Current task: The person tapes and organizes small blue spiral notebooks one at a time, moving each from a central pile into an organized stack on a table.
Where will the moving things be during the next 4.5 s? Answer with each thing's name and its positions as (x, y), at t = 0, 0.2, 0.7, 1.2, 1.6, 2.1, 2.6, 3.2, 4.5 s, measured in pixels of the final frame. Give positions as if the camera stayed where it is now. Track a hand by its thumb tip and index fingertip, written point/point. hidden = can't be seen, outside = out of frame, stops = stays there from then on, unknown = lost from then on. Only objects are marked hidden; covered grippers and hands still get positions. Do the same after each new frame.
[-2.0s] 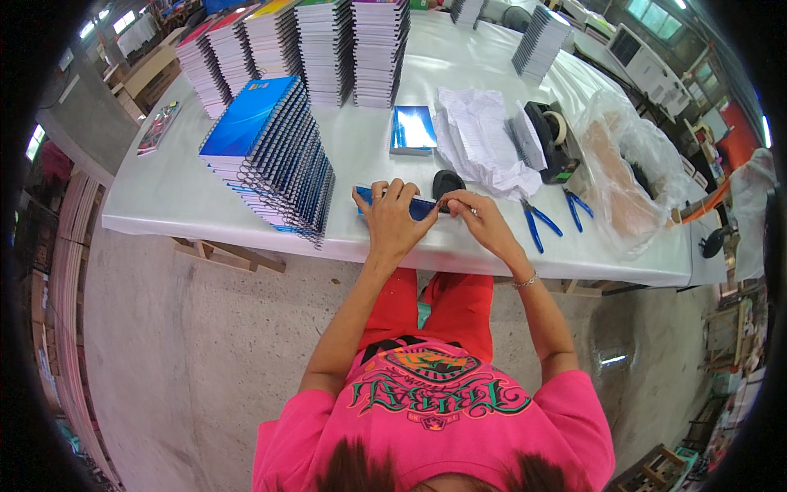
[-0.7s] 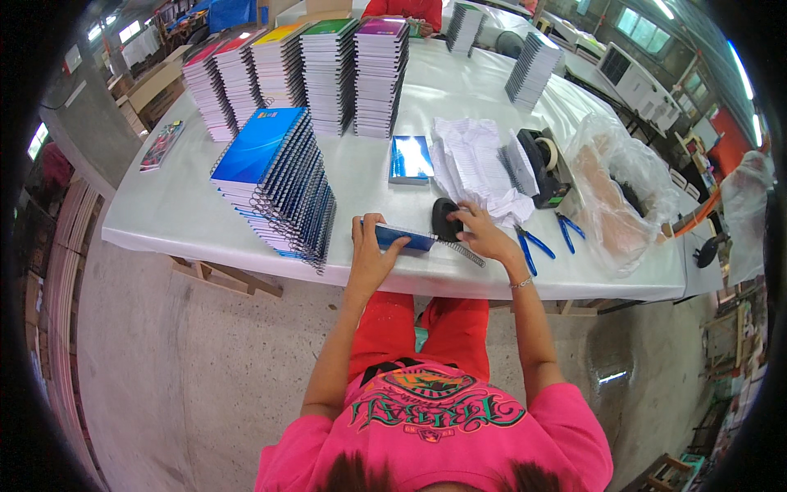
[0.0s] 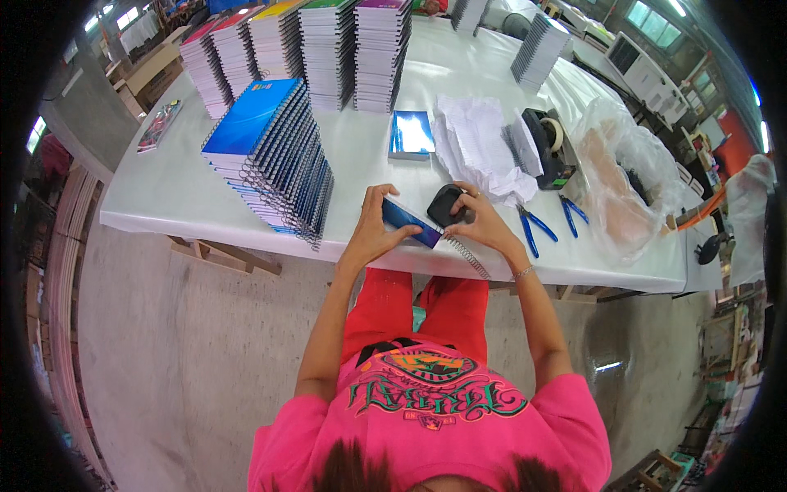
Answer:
black rubber pad: (448, 205) (466, 201) (462, 206) (481, 195) stops
wire spiral coil: (466, 255) (462, 250) (468, 237) (472, 227) (463, 215) (466, 214) (473, 221) (469, 221) (458, 234)
right hand: (447, 232)/(457, 207) (482, 200)/(464, 198) (458, 219)/(462, 217) (469, 205)/(472, 193) (455, 214)/(462, 210) (453, 219)/(455, 212) (449, 218)/(452, 209) (445, 221)/(449, 213) (471, 218)/(483, 196)

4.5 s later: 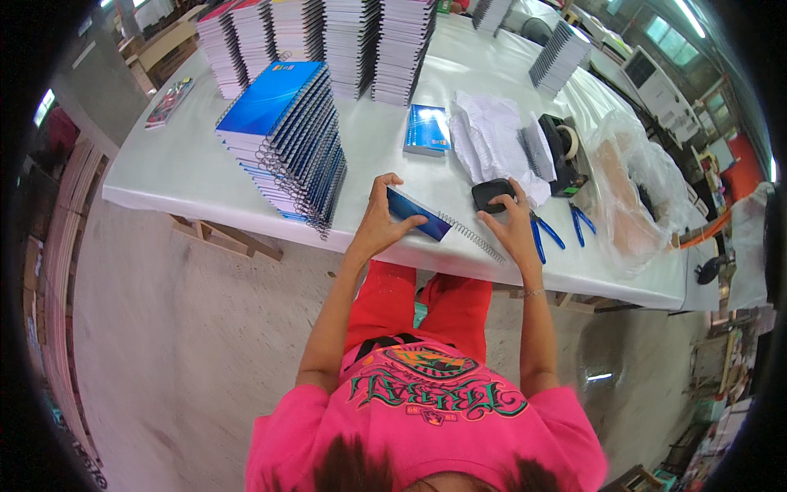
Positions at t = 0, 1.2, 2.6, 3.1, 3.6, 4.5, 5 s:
small blue notebook: (419, 215) (421, 214) (424, 214) (430, 214) (443, 210) (445, 212) (434, 196)
black rubber pad: (493, 196) (455, 202) (426, 197) (440, 187) (458, 197) stops
blue-handled pliers: (544, 234) (544, 234) (544, 234) (544, 234) (544, 232) (426, 235) (498, 225)
wire spiral coil: (467, 234) (454, 232) (442, 219) (441, 211) (452, 200) (448, 200) (437, 176)
left hand: (423, 221)/(396, 181) (427, 222)/(403, 173) (420, 213)/(411, 177) (423, 213)/(413, 177) (422, 201)/(417, 193) (412, 212)/(417, 200) (410, 193)/(408, 178)
right hand: (481, 218)/(494, 198) (461, 222)/(467, 212) (440, 205)/(443, 199) (435, 203)/(443, 188) (535, 235)/(553, 226) (417, 244)/(431, 222) (494, 229)/(494, 218)

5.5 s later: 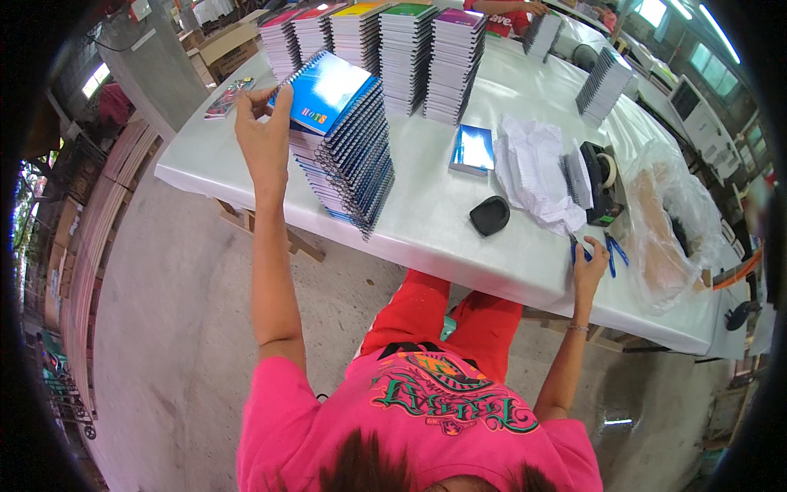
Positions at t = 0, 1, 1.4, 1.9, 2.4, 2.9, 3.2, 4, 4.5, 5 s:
small blue notebook: (473, 148) (493, 142) (457, 160) (448, 228) (443, 221) (445, 224) stops
wire spiral coil: hidden hidden hidden hidden (561, 173) (506, 236) (511, 241) (518, 234) (521, 233) (506, 263)
left hand: (290, 86)/(280, 91) (387, 169)/(368, 144) (446, 161)/(442, 156) (453, 236)/(458, 220) (478, 235)/(457, 218) (477, 236)/(458, 221) (476, 236)/(458, 221) (467, 226)/(454, 204) (464, 231)/(438, 202) (458, 238)/(433, 201)
right hand: (579, 247)/(588, 238) (495, 152)/(510, 153) (478, 180)/(483, 171) (567, 177)/(569, 172) (566, 172)/(561, 158) (494, 233)/(494, 224) (488, 235)/(486, 226) (489, 225)/(491, 222) (484, 225)/(487, 222) (493, 233)/(501, 220)

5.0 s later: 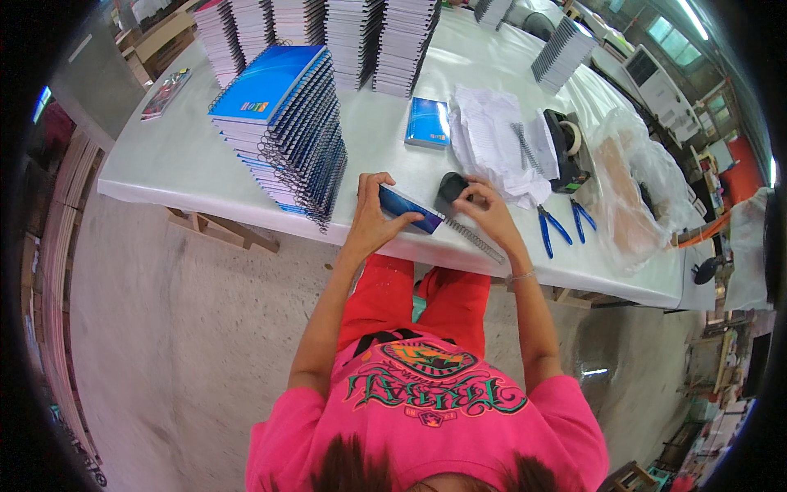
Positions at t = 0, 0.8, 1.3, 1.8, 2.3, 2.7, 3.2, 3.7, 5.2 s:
small blue notebook: (411, 209) (411, 207) (420, 211) (422, 211) (425, 208) (423, 208) (421, 208) (422, 210) (425, 201)
black rubber pad: (454, 193) (466, 213) (457, 214) (458, 215) (468, 197) (448, 203) (440, 195) (430, 197) (435, 181)
blue-handled pliers: (550, 228) (550, 228) (550, 228) (550, 228) (550, 228) (550, 228) (550, 228) (550, 228) (502, 224)
wire spiral coil: (473, 240) (465, 236) (463, 236) (463, 239) (469, 230) (461, 224) (453, 217) (448, 212) (436, 189)
left hand: (419, 218)/(389, 181) (419, 214)/(391, 177) (430, 220)/(400, 169) (430, 221)/(400, 162) (428, 217)/(404, 169) (430, 214)/(408, 168) (429, 215)/(409, 169) (429, 216)/(411, 168) (409, 194)/(404, 185)
right hand: (455, 209)/(463, 194) (464, 230)/(473, 213) (464, 210)/(470, 212) (465, 205)/(469, 208) (475, 194)/(467, 200) (472, 189)/(467, 198) (452, 194)/(461, 196) (448, 184)/(452, 194) (496, 224)/(518, 208)

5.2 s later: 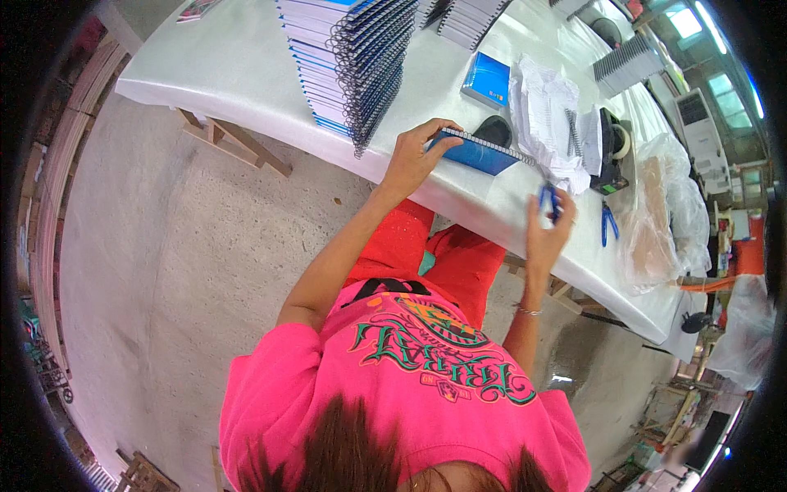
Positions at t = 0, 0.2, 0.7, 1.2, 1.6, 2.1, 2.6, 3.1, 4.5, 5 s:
small blue notebook: (475, 153) (480, 153) (479, 154) outside outside outside outside stops
small blue notebook: (487, 80) (487, 80) (487, 80) (487, 80) (487, 80) (487, 80) (488, 87) (484, 82) (465, 147) (463, 142)
blue-handled pliers: (550, 198) (475, 176) (474, 195) (560, 191) (578, 209) stops
left hand: (459, 142)/(454, 131) (451, 146)/(455, 134) (446, 153)/(454, 137) outside outside outside (557, 50)/(579, 37) (483, 83)/(467, 65) (493, 167)/(472, 139) (493, 167)/(474, 140)
right hand: (533, 199)/(558, 191) (459, 189)/(485, 169) (467, 176)/(441, 183) (546, 191)/(560, 184) (556, 173)/(558, 169) (526, 117)/(524, 112) (496, 89)/(510, 93) (510, 101)/(513, 86) (516, 172)/(514, 164) (505, 170)/(508, 160)

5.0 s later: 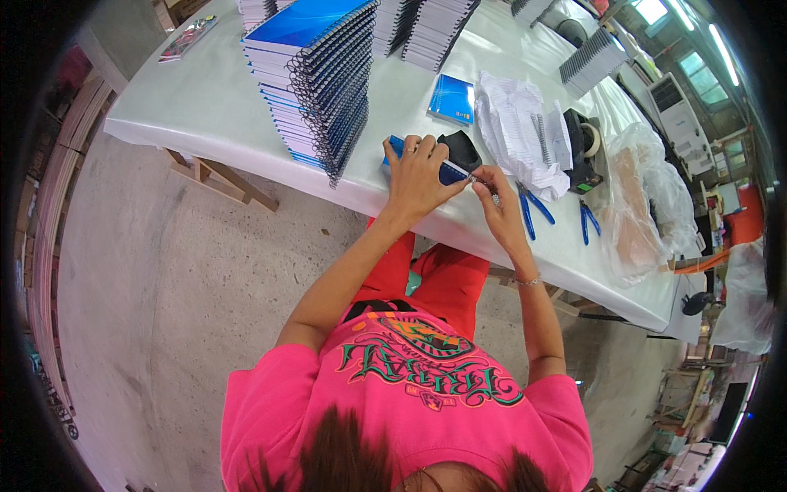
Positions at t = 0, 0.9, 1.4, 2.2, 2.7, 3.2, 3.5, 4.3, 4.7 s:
small blue notebook: (432, 162) (426, 168) (424, 173) (430, 174) (434, 174) (436, 177) stops
black rubber pad: (460, 150) (460, 150) (483, 187) (492, 183) (480, 181) (474, 185) (479, 186) (458, 174) (460, 170)
wire spiral coil: (484, 187) (482, 199) (475, 209) (481, 218) (477, 222) (487, 217) (476, 212) (467, 203) (463, 193)
left hand: (463, 182)/(442, 158) (438, 169)/(410, 136) (430, 177)/(405, 145) (438, 186)/(416, 143) (442, 188)/(423, 144) (446, 191)/(424, 126) (446, 192)/(424, 129) (442, 190)/(428, 137) (440, 184)/(430, 137)
right hand: (474, 184)/(476, 174) (471, 170)/(469, 168) (476, 201)/(493, 189) (494, 193)/(502, 184) (485, 190)/(488, 192) (483, 184)/(486, 190) (478, 191)/(480, 190) (462, 178)/(471, 183) (465, 171)/(469, 173)

